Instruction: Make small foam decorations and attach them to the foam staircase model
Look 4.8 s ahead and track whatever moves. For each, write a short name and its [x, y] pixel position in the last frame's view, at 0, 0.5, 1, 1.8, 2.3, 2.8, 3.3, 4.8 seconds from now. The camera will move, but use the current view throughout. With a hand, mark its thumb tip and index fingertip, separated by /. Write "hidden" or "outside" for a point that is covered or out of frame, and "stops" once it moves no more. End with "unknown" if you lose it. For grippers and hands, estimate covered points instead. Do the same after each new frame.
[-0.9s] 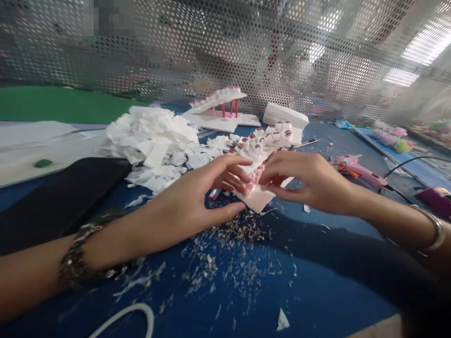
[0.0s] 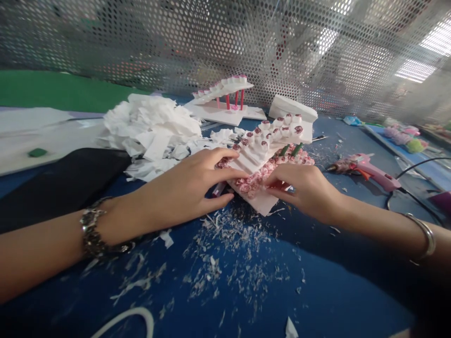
foam staircase model with green pillars and pink flowers: [269, 158] [269, 158] [269, 159] [270, 158] [271, 157] [269, 159] [269, 160] [298, 131]
left hand: [233, 192]/[247, 177] [232, 195]/[248, 180] [231, 197]/[247, 181] [230, 198]/[247, 179] [231, 199]/[245, 182] [231, 199]/[247, 182] [229, 189]/[245, 180] [225, 185]/[216, 192]
right hand: [267, 188]/[268, 190] [269, 191]/[270, 191] [265, 187]/[273, 189] [265, 186]/[268, 190] [265, 187]/[268, 190] [268, 189]/[265, 187] [302, 153]/[295, 154] [315, 112]/[322, 105]

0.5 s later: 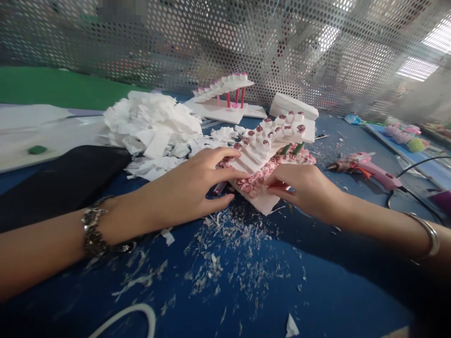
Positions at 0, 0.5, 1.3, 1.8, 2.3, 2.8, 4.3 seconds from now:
foam staircase model with green pillars and pink flowers: [270, 157] [270, 157] [271, 156] [271, 156] [270, 158] [270, 158] [298, 130]
left hand: [233, 193]/[249, 178] [232, 195]/[248, 179] [231, 197]/[248, 178] [231, 197]/[246, 181] [231, 197]/[247, 180] [229, 187]/[246, 178] [226, 183]/[216, 190]
right hand: [270, 189]/[270, 190] [265, 185]/[274, 188] [265, 185]/[269, 188] [265, 186]/[268, 188] [269, 187]/[265, 185] [304, 151]/[296, 152] [316, 111]/[323, 103]

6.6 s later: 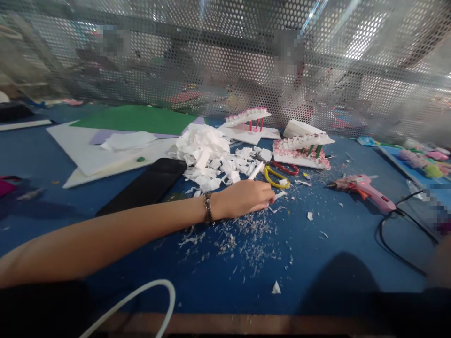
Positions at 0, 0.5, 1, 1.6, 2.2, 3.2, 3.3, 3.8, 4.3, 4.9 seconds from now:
thin white foam strip: hidden [258, 207] [261, 223] [250, 223] [263, 212] [263, 216] [264, 217] [267, 226] [276, 201] [266, 216]
left hand: [268, 206]/[270, 204] [262, 212]/[268, 206] [253, 226]/[246, 225] [258, 226]/[261, 209] [260, 221]/[265, 205] [248, 224]/[243, 224] [249, 230]/[244, 229] [256, 236]/[245, 236] [252, 209]/[256, 198] [259, 218]/[257, 221]

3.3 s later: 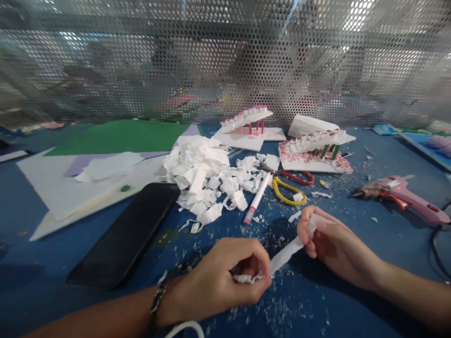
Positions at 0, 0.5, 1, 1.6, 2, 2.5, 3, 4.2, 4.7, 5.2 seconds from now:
thin white foam strip: [283, 256] [287, 268] [294, 227] [285, 255] [288, 241] [283, 231] [289, 216] [284, 220] [282, 243] [289, 226]
left hand: [266, 281]/[260, 280] [277, 288]/[262, 292] [267, 249]/[270, 232] [279, 263]/[275, 262] [272, 266]/[275, 270] [271, 265]/[266, 267] [268, 261]/[264, 268] [272, 255]/[267, 259] [276, 244]/[269, 244] [275, 245]/[275, 249]
right hand: [311, 220]/[307, 225] [299, 255]/[289, 254] [304, 223]/[313, 240] [301, 247]/[295, 250] [301, 227]/[293, 229] [281, 280]/[278, 268] [273, 262]/[274, 261] [276, 252]/[276, 255] [283, 251]/[276, 242] [285, 257]/[277, 261]

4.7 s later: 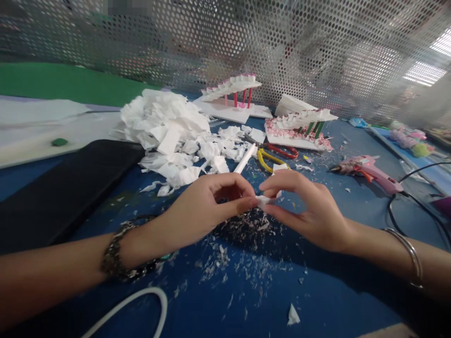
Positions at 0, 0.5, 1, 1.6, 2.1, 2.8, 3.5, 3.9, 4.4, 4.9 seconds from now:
thin white foam strip: [266, 198] [274, 182] [273, 179] [272, 181] [267, 205] [268, 212] [266, 210] [265, 208] [263, 209] [264, 215]
left hand: [260, 200]/[252, 204] [258, 203]/[258, 209] [262, 203]/[255, 213] [259, 203]/[260, 207] [260, 209]/[259, 215] [263, 215]/[264, 218] [259, 208]/[262, 209] [262, 210]/[265, 211] [260, 206]/[261, 212] [263, 215]/[263, 220]
right hand: [267, 206]/[261, 193] [269, 210]/[260, 214] [265, 208]/[264, 210] [266, 205]/[266, 204] [274, 213]/[264, 213] [268, 214]/[269, 213] [268, 210]/[271, 214] [267, 214]/[274, 216] [270, 218]/[263, 217] [271, 224]/[268, 228]

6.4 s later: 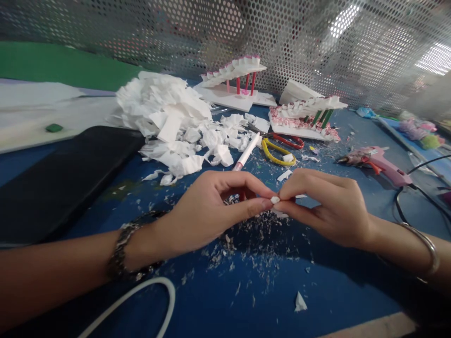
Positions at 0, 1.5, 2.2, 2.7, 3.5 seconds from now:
left hand: [268, 202]/[273, 202] [269, 197]/[271, 194] [272, 201]/[268, 204] [275, 203]/[270, 209] [266, 202]/[266, 212]
right hand: [277, 205]/[284, 209] [275, 198]/[280, 201] [285, 212]/[269, 214] [295, 226]/[277, 218] [276, 204]/[284, 208]

